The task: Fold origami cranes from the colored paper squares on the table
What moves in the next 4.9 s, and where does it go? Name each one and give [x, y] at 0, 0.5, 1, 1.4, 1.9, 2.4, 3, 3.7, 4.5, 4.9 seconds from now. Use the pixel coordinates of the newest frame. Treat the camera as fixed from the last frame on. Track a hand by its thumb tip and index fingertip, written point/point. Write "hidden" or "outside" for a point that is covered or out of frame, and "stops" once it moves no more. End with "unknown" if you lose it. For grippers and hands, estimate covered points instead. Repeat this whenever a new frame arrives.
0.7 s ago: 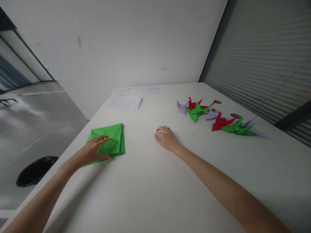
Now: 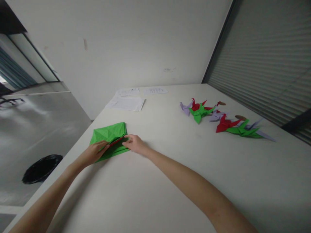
red paper square: [116, 142] [118, 144] [121, 146] [118, 142] [149, 133] [171, 132] [178, 156] [176, 151] [179, 151] [178, 154]
left hand: [110, 146]/[108, 151] [111, 149]/[114, 143] [115, 150]/[117, 140] [107, 141]/[111, 136] [122, 153]/[124, 146] [159, 155]/[165, 148] [168, 163]/[173, 162] [156, 162]/[171, 152] [159, 140]/[154, 149] [162, 148]/[164, 137]
right hand: [123, 144]/[123, 139] [121, 140]/[123, 139] [120, 138]/[126, 140] [124, 135]/[128, 139] [161, 126]/[163, 127] [184, 149]/[186, 154] [194, 172]/[184, 162] [187, 176]/[180, 152] [204, 148]/[188, 146] [193, 155]/[192, 141]

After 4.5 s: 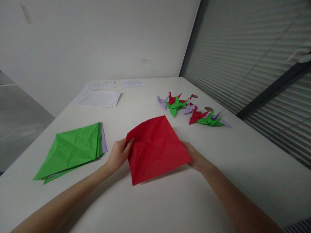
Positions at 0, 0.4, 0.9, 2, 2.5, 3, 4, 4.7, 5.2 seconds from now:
left hand: [134, 139]/[129, 150] [138, 146]/[139, 134] [153, 174]/[153, 148] [154, 177]/[153, 147] [152, 183]/[153, 147] [151, 173]/[155, 154] [148, 173]/[152, 152] [147, 174]/[154, 174] [141, 161]/[145, 161]
right hand: [177, 142]/[164, 142] [169, 149]/[168, 135] [147, 153]/[146, 138] [158, 139]/[156, 128] [162, 150]/[156, 137] [164, 157]/[160, 148] [165, 151]/[164, 145] [164, 154]/[160, 147] [190, 166]/[162, 144]

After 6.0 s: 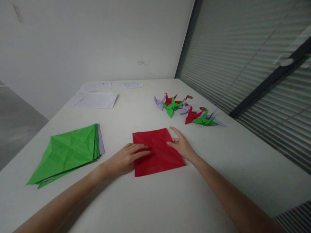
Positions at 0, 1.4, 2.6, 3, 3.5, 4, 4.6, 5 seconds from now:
red paper square: [155, 151] [154, 148] [159, 160] [160, 161] [160, 158] [160, 159] [161, 160] [160, 152]
left hand: [135, 158]/[150, 152] [135, 156]/[140, 154] [159, 220]/[164, 188] [159, 223]/[167, 187] [156, 193]/[160, 185] [158, 197]/[164, 177] [156, 187]/[159, 181] [148, 165]/[146, 145]
right hand: [166, 142]/[166, 132] [174, 151]/[168, 152] [171, 141]/[168, 139] [169, 140]/[166, 140] [172, 140]/[168, 140] [168, 139]/[167, 139] [166, 144]/[167, 139] [170, 139]/[169, 132]

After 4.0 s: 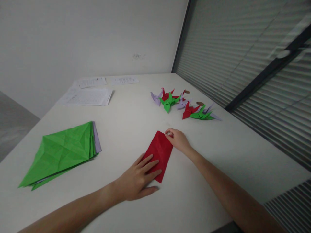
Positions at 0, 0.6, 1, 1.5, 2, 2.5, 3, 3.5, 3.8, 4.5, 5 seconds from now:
red paper square: [157, 154] [159, 155] [158, 148] [151, 144] [150, 143] [149, 142] [149, 143] [149, 142] [150, 143] [150, 143] [153, 147]
left hand: [156, 191]/[162, 172] [154, 181]/[157, 176] [146, 161]/[143, 141] [136, 140]/[136, 141] [130, 136]/[132, 138] [129, 136]/[131, 138] [129, 136]/[131, 138] [129, 136]/[130, 138] [129, 136]/[129, 138] [131, 137]/[129, 138] [132, 141]/[132, 140]
right hand: [166, 135]/[165, 134] [164, 139]/[164, 134] [167, 135]/[166, 128] [166, 132]/[164, 133] [166, 133]/[163, 133] [166, 132]/[166, 134] [167, 132]/[167, 134] [167, 132]/[167, 135] [167, 131]/[168, 136] [167, 132]/[167, 135] [166, 135]/[166, 135]

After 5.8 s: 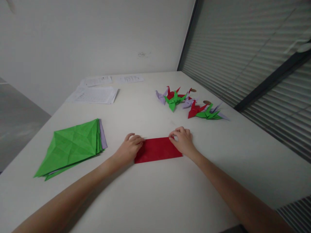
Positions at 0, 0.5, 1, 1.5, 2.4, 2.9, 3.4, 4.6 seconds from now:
left hand: [138, 146]/[145, 147] [149, 151]/[150, 146] [159, 153]/[156, 148] [159, 154]/[158, 148] [159, 154]/[158, 146] [159, 155]/[158, 146] [157, 156]/[158, 149] [162, 163]/[159, 147]
right hand: [171, 137]/[170, 137] [170, 141]/[169, 143] [169, 146]/[168, 140] [167, 154]/[168, 140] [161, 170]/[161, 153] [173, 175]/[171, 157] [177, 155]/[177, 148] [164, 151]/[163, 138]

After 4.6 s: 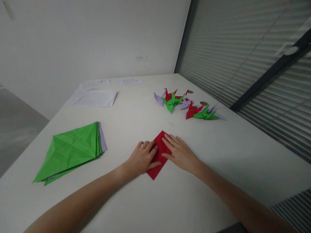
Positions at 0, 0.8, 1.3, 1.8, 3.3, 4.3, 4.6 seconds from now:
red paper square: [158, 153] [157, 151] [158, 149] [159, 148] [169, 141] [166, 144] [164, 144]
left hand: [162, 164]/[158, 149] [164, 173]/[167, 154] [166, 185]/[171, 159] [169, 200]/[171, 159] [160, 160]/[163, 156] [158, 157]/[159, 156] [159, 148]/[157, 144]
right hand: [164, 152]/[162, 139] [166, 150]/[162, 138] [167, 149]/[164, 137] [171, 145]/[170, 134] [172, 146]/[170, 135] [168, 155]/[163, 144] [176, 147]/[166, 144]

